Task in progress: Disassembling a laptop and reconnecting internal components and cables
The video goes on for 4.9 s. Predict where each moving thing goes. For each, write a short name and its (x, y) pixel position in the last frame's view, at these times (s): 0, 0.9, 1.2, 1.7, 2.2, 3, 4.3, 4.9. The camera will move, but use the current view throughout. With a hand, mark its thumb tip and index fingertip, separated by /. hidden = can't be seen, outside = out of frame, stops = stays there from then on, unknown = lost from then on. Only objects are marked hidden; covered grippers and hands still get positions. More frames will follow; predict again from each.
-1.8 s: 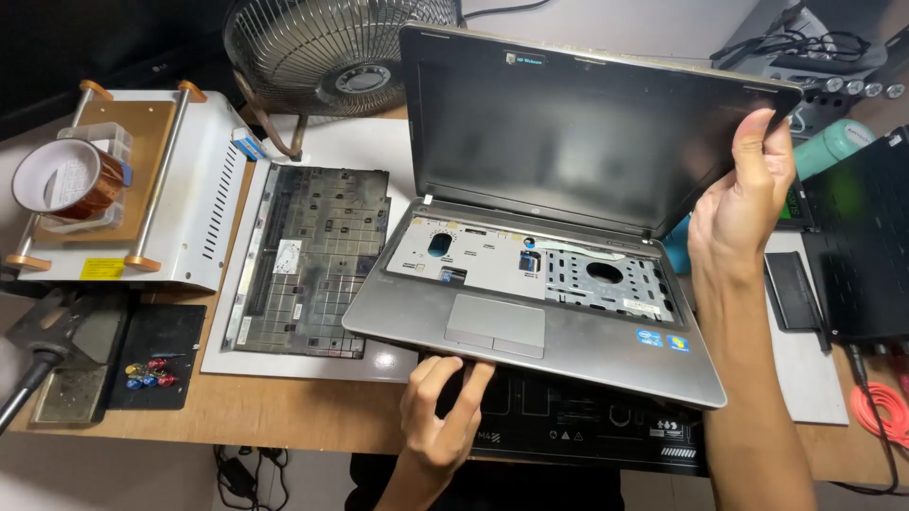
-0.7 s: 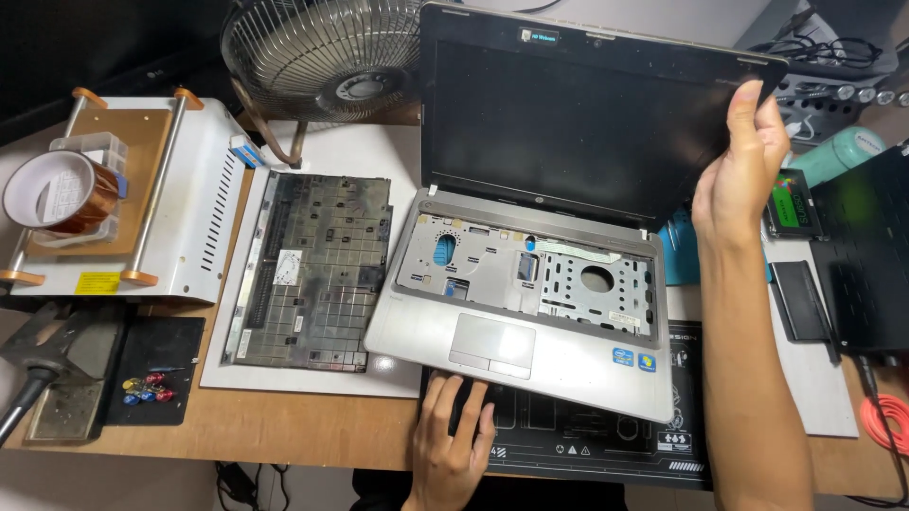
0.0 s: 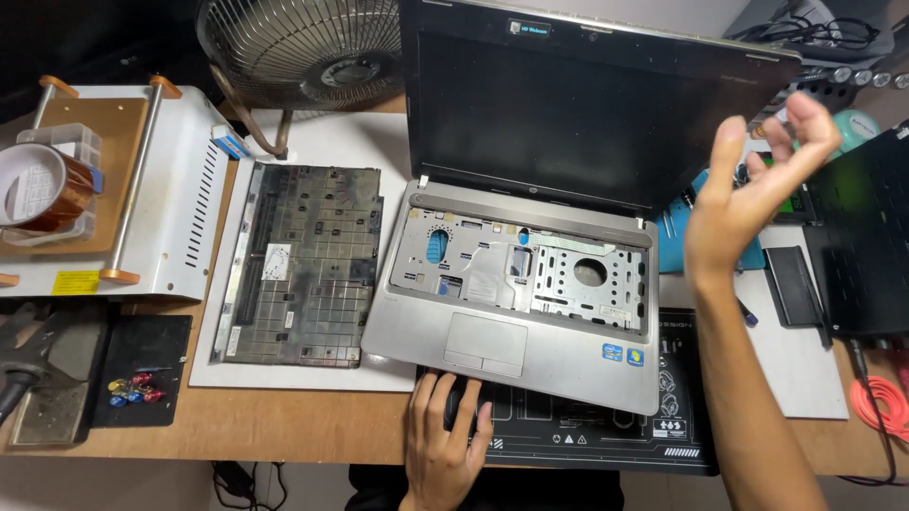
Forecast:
open HP laptop: (533, 200) (527, 202) (531, 201) (537, 199) (538, 200) (538, 200) (520, 228) (520, 228)
silver palm rest cover: (517, 290) (516, 290) (519, 288) (521, 286) (520, 287) (513, 288) (412, 286) (270, 296)
left hand: (486, 402)/(475, 380) (477, 401)/(474, 379) (472, 401)/(473, 383) (469, 402)/(473, 386) (469, 403)/(473, 390) (473, 405)/(471, 387) (349, 463)/(342, 414) (233, 422)/(232, 418)
right hand: (738, 124)/(786, 104) (540, 405)/(544, 296) (542, 408)/(546, 294) (541, 410)/(548, 291) (543, 410)/(549, 295) (548, 417)/(551, 296) (542, 318)/(481, 308) (394, 353)/(346, 353)

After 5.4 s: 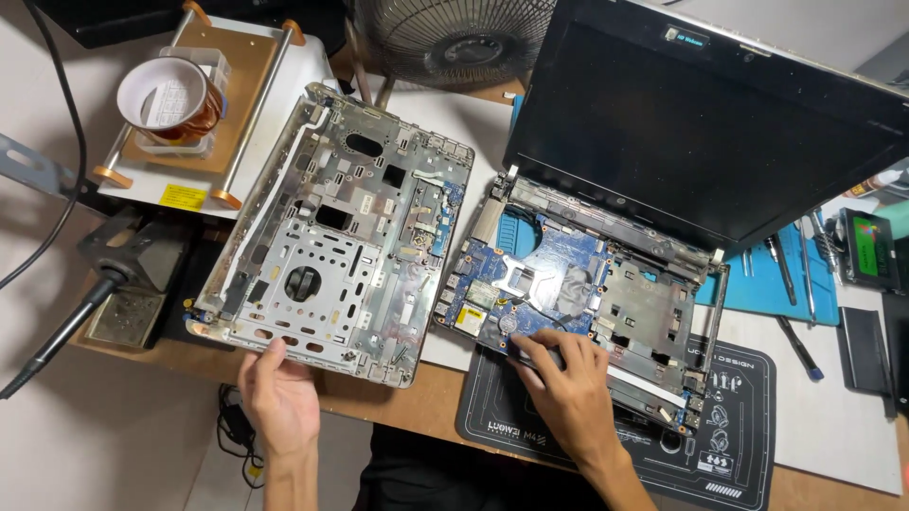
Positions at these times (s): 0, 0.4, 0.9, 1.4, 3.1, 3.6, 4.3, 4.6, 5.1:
open HP laptop: (611, 220) (615, 219) (615, 216) (619, 216) (643, 176) (645, 167) stops
silver palm rest cover: (341, 238) (357, 236) (362, 247) stops
white ribbon cable: (639, 383) (639, 383) (639, 383) (639, 383) (639, 383) (639, 383) (639, 383) (639, 383) (651, 345)
left hand: (281, 346)/(271, 378) (303, 348)/(286, 386) (304, 347)/(298, 325) (296, 387)/(265, 357) (593, 362)/(552, 317) (603, 351)/(562, 307) (604, 319)/(610, 309) (627, 287)/(639, 279) (615, 287)/(653, 305)
right hand: (513, 364)/(520, 339) (527, 368)/(534, 361) stops

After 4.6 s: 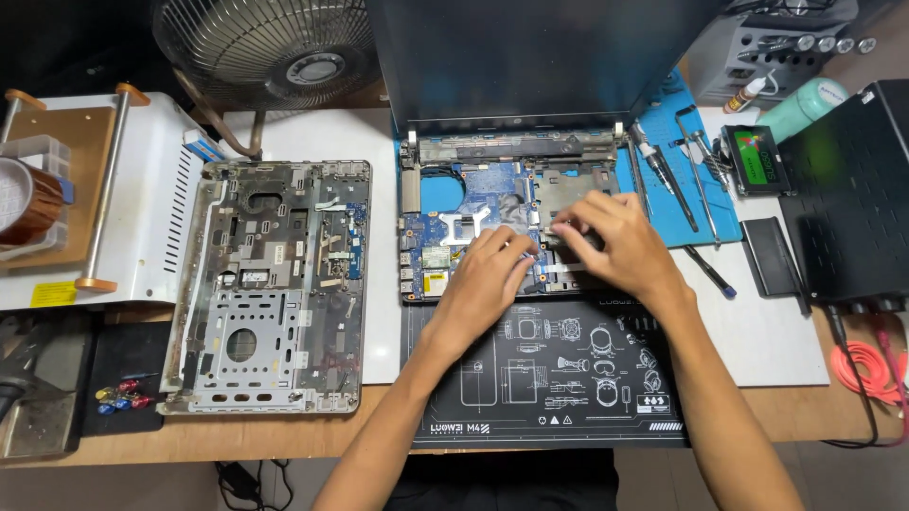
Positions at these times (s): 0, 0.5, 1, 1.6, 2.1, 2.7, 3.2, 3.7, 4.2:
left hand: (529, 262)/(538, 251) (522, 263)/(561, 272) (524, 267)/(556, 272) (523, 273)/(540, 254) stops
right hand: (559, 231)/(560, 226) (565, 273)/(574, 267) (564, 274)/(578, 267) (563, 274)/(586, 271) (578, 251)/(591, 251) (580, 251)/(590, 259) (588, 246)/(597, 257) stops

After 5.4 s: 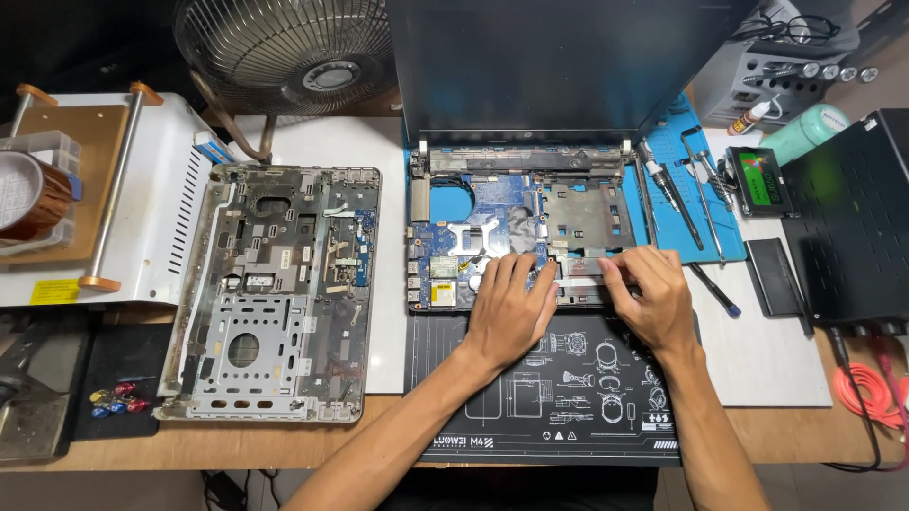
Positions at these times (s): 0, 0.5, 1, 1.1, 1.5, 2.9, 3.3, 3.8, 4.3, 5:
white ribbon cable: (582, 281) (583, 281) (584, 281) (583, 280) (580, 280) (584, 281) (607, 279) stops
right hand: (602, 260)/(607, 273) (603, 259)/(608, 273) (604, 259)/(611, 272) (604, 260)/(611, 273) (596, 262)/(604, 270) (600, 259)/(605, 265) (696, 233)/(690, 232) (735, 235)/(734, 233) (658, 239)/(671, 232) (657, 216)/(666, 214)

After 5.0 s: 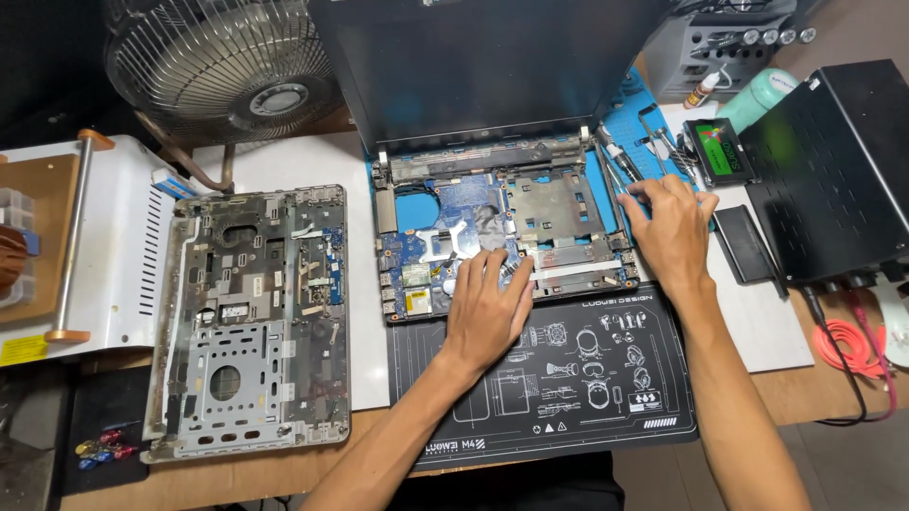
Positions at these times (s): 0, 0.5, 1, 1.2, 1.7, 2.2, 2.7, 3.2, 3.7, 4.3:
dark metal tweezers: (629, 168) (636, 174) (644, 157) (662, 151) (649, 153) stops
long metal pry tool: (671, 181) (671, 181) (671, 181) (671, 181) (671, 181) (671, 181) (671, 181) (671, 181) (671, 181) (674, 144)
right hand: (623, 199)/(631, 196) (653, 199)/(656, 202) (682, 191)/(677, 195) (693, 191)/(685, 191) (670, 192)/(665, 186) (668, 193)/(661, 185) (694, 186)/(689, 181) (763, 182)/(753, 180) (703, 180)/(703, 172) (671, 165)/(684, 150)

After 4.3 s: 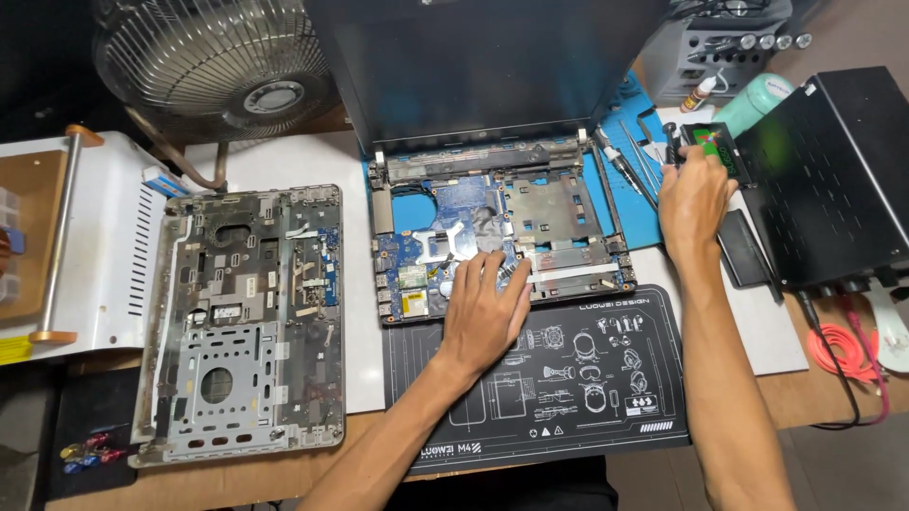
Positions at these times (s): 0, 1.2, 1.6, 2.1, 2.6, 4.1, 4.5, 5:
long metal pry tool: (672, 149) (687, 197) (551, 217) (563, 207) (583, 199) (568, 276) (521, 222) (505, 214)
left hand: (526, 287)/(527, 266) (523, 285)/(525, 261) (492, 268)/(492, 236) (515, 281)/(508, 288) (519, 284)/(512, 299) (501, 286)/(495, 286) (473, 255)/(468, 271) (461, 250)/(464, 264)
right hand: (667, 169)/(681, 155) (645, 199)/(681, 175) (540, 232)/(542, 210) (558, 214)/(556, 191) (596, 192)/(597, 172) (510, 300)/(488, 309) (491, 290)/(481, 275) (499, 281)/(493, 265)

